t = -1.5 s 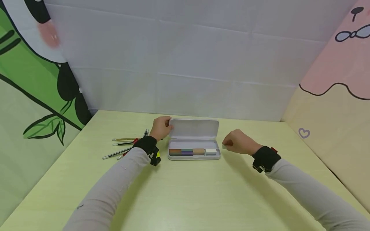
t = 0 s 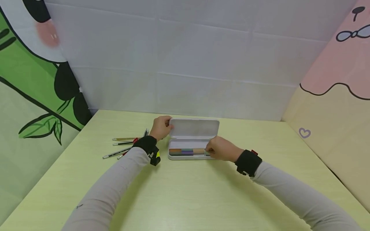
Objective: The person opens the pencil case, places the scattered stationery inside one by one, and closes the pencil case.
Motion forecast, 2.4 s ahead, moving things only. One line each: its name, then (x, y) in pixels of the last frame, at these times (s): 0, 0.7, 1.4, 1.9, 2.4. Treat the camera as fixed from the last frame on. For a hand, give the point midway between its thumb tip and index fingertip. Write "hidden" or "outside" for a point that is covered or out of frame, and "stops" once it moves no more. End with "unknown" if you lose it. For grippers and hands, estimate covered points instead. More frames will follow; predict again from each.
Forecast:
right hand: (207, 153) (205, 149) (209, 149) (213, 131) (207, 127)

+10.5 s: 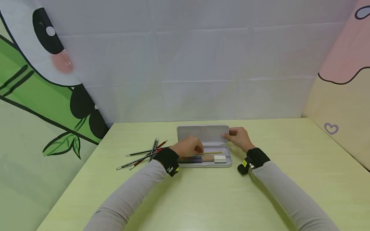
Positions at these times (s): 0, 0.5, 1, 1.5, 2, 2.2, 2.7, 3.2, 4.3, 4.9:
left hand: (196, 153) (197, 151) (195, 153) (193, 156) (180, 154) (173, 151) (152, 148) (145, 149) (136, 159) (134, 158)

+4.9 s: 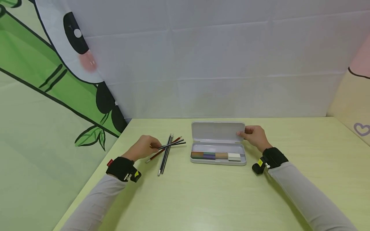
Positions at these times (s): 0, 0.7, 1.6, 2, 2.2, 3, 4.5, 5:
dark blue pencil: (164, 146) (174, 142) (200, 128) (207, 128) (211, 129) (215, 140) (222, 146) (222, 144)
left hand: (156, 149) (165, 145) (187, 133) (194, 132) (198, 133) (203, 141) (211, 146) (212, 144)
right hand: (232, 132) (232, 132) (233, 122) (234, 122) (234, 122) (233, 129) stops

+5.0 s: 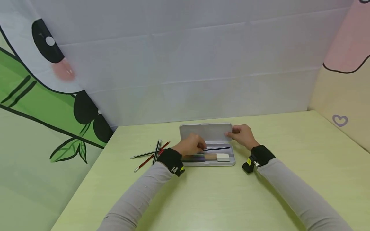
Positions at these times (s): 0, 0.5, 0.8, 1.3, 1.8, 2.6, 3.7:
black striped pencil: (156, 153) (156, 153) (156, 153) (156, 153) (156, 153) (138, 173) (136, 163)
left hand: (199, 150) (199, 151) (199, 151) (188, 149) (163, 148) (145, 160) (143, 154)

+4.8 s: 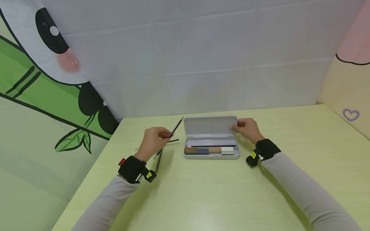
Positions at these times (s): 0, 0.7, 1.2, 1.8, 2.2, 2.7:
black striped pencil: (170, 136) (181, 133) (191, 135) (199, 144) (202, 146) (207, 143)
left hand: (165, 137) (178, 133) (186, 136) (192, 145) (197, 146) (201, 144)
right hand: (226, 126) (226, 129) (225, 133) stops

